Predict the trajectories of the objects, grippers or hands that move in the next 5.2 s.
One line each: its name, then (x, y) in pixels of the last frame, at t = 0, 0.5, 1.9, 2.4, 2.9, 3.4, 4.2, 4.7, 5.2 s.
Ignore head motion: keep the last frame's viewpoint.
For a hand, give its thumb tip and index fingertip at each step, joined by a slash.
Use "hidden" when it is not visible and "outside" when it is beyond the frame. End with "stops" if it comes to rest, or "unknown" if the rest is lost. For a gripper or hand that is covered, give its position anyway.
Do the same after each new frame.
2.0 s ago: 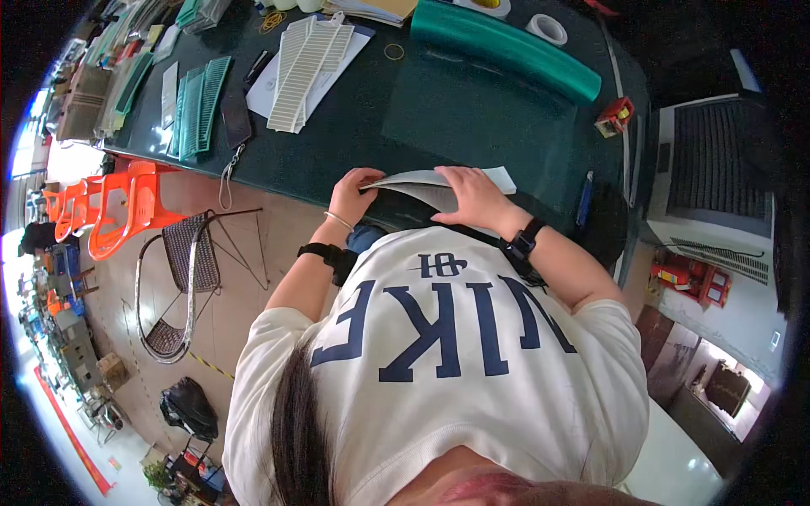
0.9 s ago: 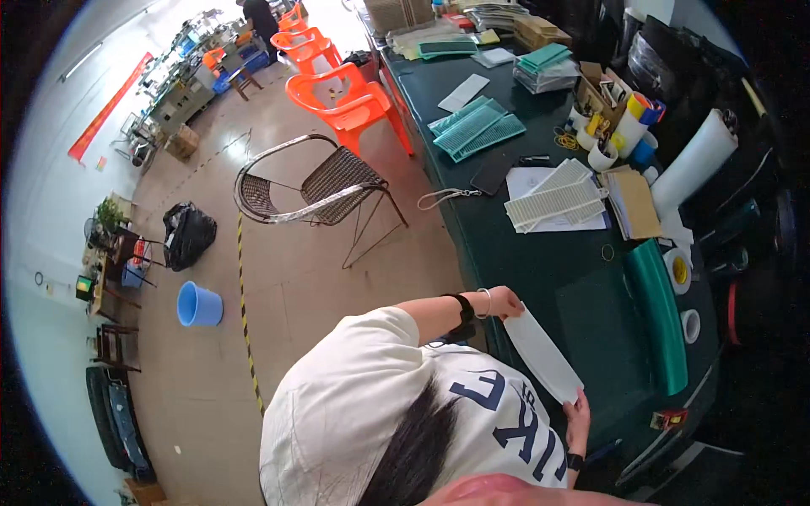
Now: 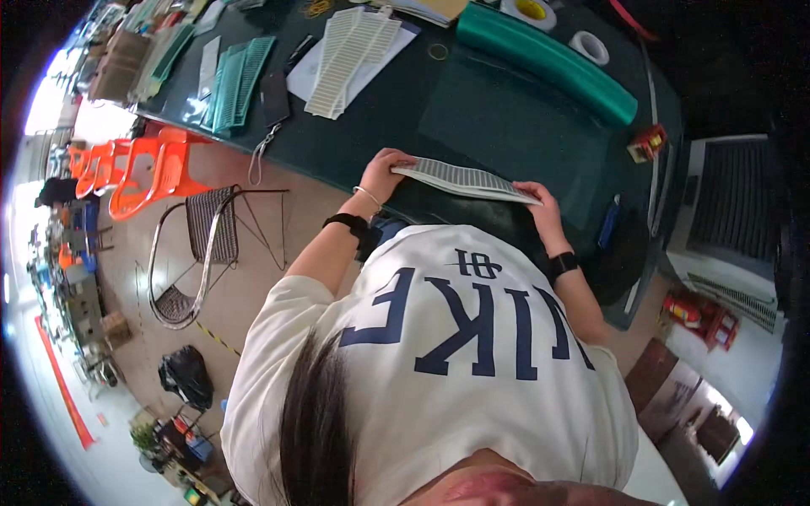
stack of white slotted strips: (464, 182) (467, 181) (509, 147) (506, 148) (506, 148) (506, 148) (506, 148) (507, 147) (494, 168)
translucent green film sheet: (516, 137) (516, 137) (516, 137) (516, 137) (516, 137) (516, 137) (516, 137) (513, 138) (501, 159)
blue utility knife: (609, 221) (609, 221) (609, 221) (607, 218) (552, 130) (464, 82) (620, 191) stops
left hand: (406, 174)/(413, 164) (407, 161)/(407, 156) (457, 122)/(452, 112) (450, 187)/(464, 164) (429, 143)/(434, 124) (429, 126)/(437, 95) (428, 132)/(436, 104) (477, 154)/(476, 144) (473, 153)/(473, 148)
right hand: (524, 199)/(518, 187) (521, 199)/(520, 189) (552, 168)/(557, 168) (591, 232)/(608, 238) (558, 149)/(564, 142) (474, 93)/(477, 83) (616, 199)/(628, 192) (544, 179)/(555, 170) (517, 178)/(525, 174)

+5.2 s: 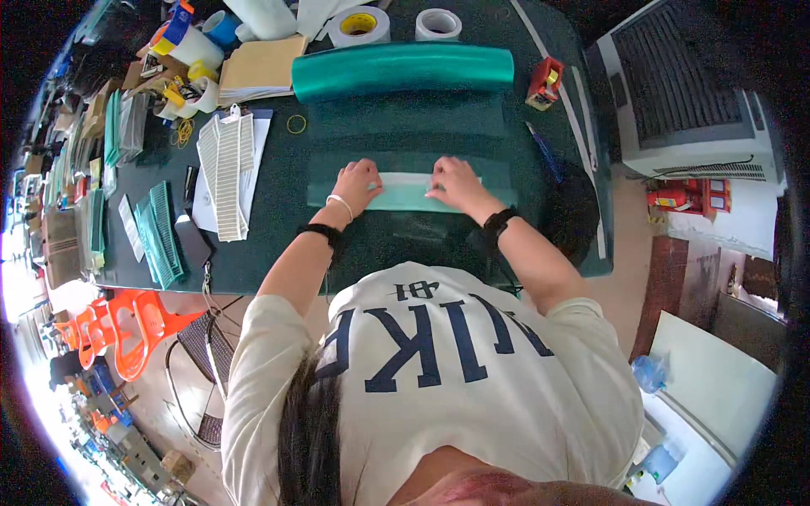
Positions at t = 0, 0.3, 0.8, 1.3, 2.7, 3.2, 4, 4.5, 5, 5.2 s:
stack of white slotted strips: (409, 191) (409, 221) (411, 216) (412, 217) (401, 211) (396, 202) (395, 202) (395, 195) stops
translucent green film sheet: (409, 183) (408, 215) (409, 209) (409, 217) (402, 211) (396, 202) (395, 202) (395, 195) stops
left hand: (380, 194)/(377, 189) (377, 229)/(375, 221) (398, 226)/(396, 210) (399, 221)/(397, 214) (388, 238)/(390, 217) (381, 229)/(381, 210) (382, 225)/(380, 208) (388, 222)/(383, 204) stops
right hand: (430, 195)/(437, 187) (428, 225)/(433, 217) (412, 194)/(418, 184) (423, 216)/(422, 211) (528, 196)/(539, 185) (549, 86)/(547, 90) (558, 126)/(557, 129) (380, 185)/(391, 192) (391, 195)/(405, 196) (396, 187)/(399, 200)

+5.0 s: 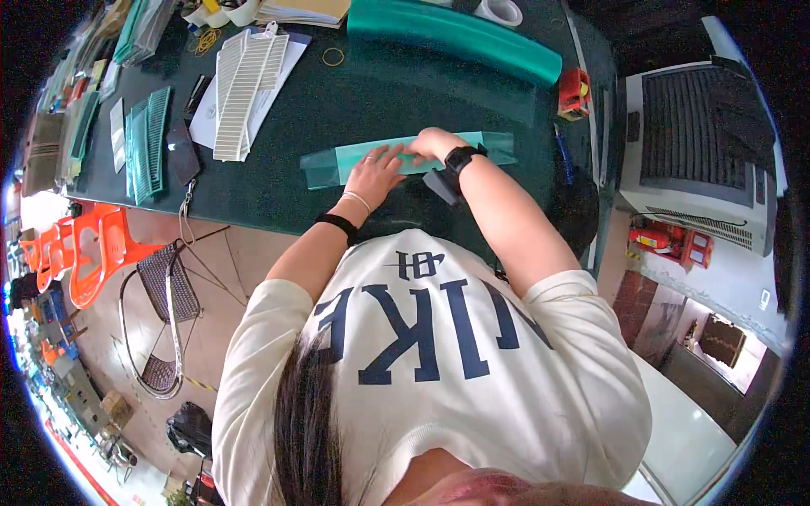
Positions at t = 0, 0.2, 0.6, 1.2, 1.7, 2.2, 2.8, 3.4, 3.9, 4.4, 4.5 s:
stack of white slotted strips: (409, 156) (410, 155) (412, 156) (412, 156) (413, 155) (411, 155) (411, 157) (413, 161) (381, 171) (373, 176) (373, 176)
translucent green film sheet: (409, 156) (410, 155) (412, 156) (412, 156) (413, 155) (411, 155) (411, 157) (413, 161) (381, 171) (373, 176) (373, 176)
red tape dispenser: (573, 95) (573, 95) (573, 95) (573, 95) (573, 95) (573, 95) (573, 95) (577, 98) (534, 177) stops
left hand: (399, 177)/(397, 161) (401, 179)/(395, 163) (403, 179)/(398, 163) (401, 179)/(396, 164) (402, 177)/(397, 162) (400, 179)/(405, 154) (396, 179)/(413, 162) (399, 182)/(409, 149) (369, 198)/(370, 164) (366, 202)/(362, 171) (377, 197)/(372, 166)
right hand: (405, 155)/(418, 160) (416, 147)/(415, 161) (449, 153)/(451, 147) (427, 164)/(431, 156) (425, 163)/(434, 162) (422, 162)/(429, 170) (495, 153)/(500, 164) (565, 109)/(574, 117) (523, 198)/(533, 201) (541, 214)/(537, 213) (536, 213)/(533, 213)

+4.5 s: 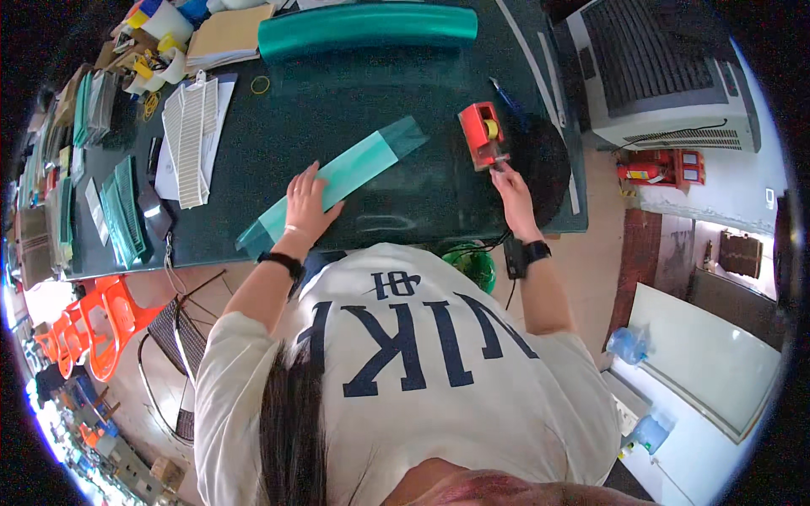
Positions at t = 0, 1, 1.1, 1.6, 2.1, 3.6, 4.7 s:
stack of white slotted strips: (330, 183) (332, 186) (331, 187) (340, 170) (342, 167) (347, 163) (338, 191)
translucent green film sheet: (330, 183) (332, 186) (331, 187) (340, 170) (342, 167) (347, 163) (337, 188)
left hand: (340, 203)/(326, 174) (375, 183)/(369, 160) (375, 183)/(368, 160) (377, 167)/(368, 136) (310, 211)/(301, 186) (326, 172)/(318, 153) (319, 181)/(324, 170)
right hand: (502, 174)/(499, 174) (370, 152)/(392, 154) (374, 156)/(401, 160) (501, 150)/(505, 153) (503, 166)/(496, 167) (411, 135)/(403, 144) (348, 169)/(342, 168)

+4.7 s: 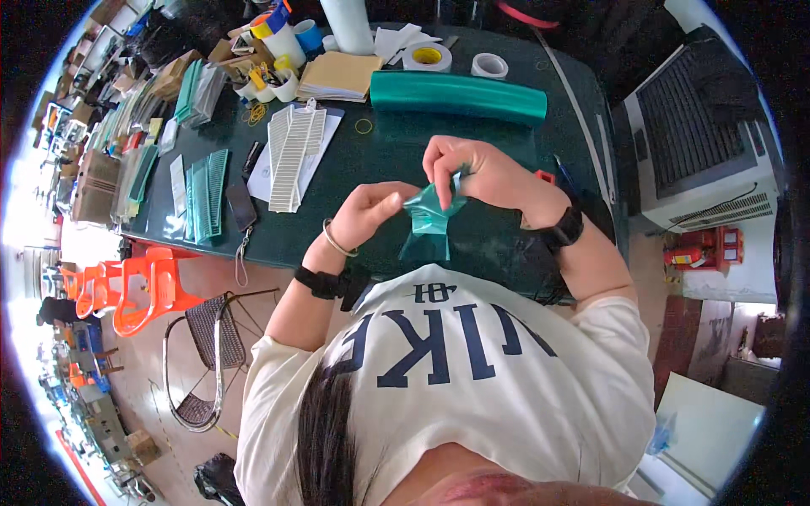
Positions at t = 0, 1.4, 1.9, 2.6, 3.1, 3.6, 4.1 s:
stack of white slotted strips: (430, 218) (436, 231) (424, 207) (429, 208) (439, 205) (406, 183) (356, 167)
translucent green film sheet: (430, 215) (436, 231) (425, 210) (431, 211) (439, 208) (406, 183) (356, 167)
left hand: (416, 207)/(420, 201) (419, 224)/(427, 209) (401, 187)/(404, 176) (407, 191)/(411, 175) (417, 192)/(419, 159) (366, 184)/(366, 154) (290, 216)/(273, 197)
right hand: (443, 200)/(439, 198) (447, 208)/(443, 203) (529, 217)/(543, 218) (539, 220)/(537, 221) (493, 195)/(487, 201) (413, 236)/(438, 259) (432, 144)/(409, 145)

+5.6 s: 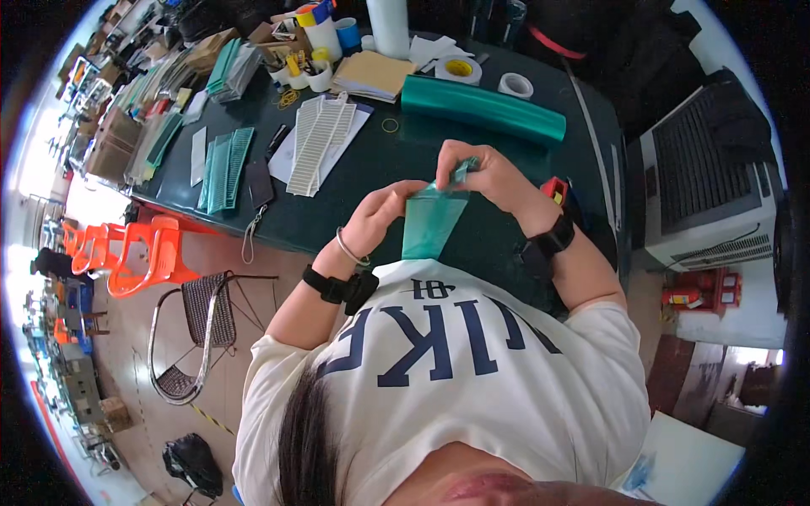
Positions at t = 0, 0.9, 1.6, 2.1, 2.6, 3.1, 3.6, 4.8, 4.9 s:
stack of white slotted strips: (430, 224) (419, 223) (421, 212) (445, 201) (453, 204) (448, 213) (415, 207) (383, 210) (383, 210)
translucent green film sheet: (430, 220) (419, 221) (421, 212) (445, 201) (453, 204) (448, 210) (415, 207) (383, 210) (383, 210)
left hand: (414, 197)/(425, 194) (406, 198)/(415, 194) (411, 204)/(417, 194) (426, 185)/(433, 168) (434, 187)/(441, 165) (432, 190)/(440, 164) (381, 175)/(387, 158) (298, 201)/(273, 180) (286, 201)/(259, 183)
right hand: (443, 182)/(442, 180) (439, 200)/(426, 196) (533, 174)/(533, 168) (548, 210)/(548, 211) (529, 238)/(532, 238) (446, 191)/(455, 203) (442, 218)/(439, 209) (345, 141)/(347, 149) (336, 149)/(337, 157)

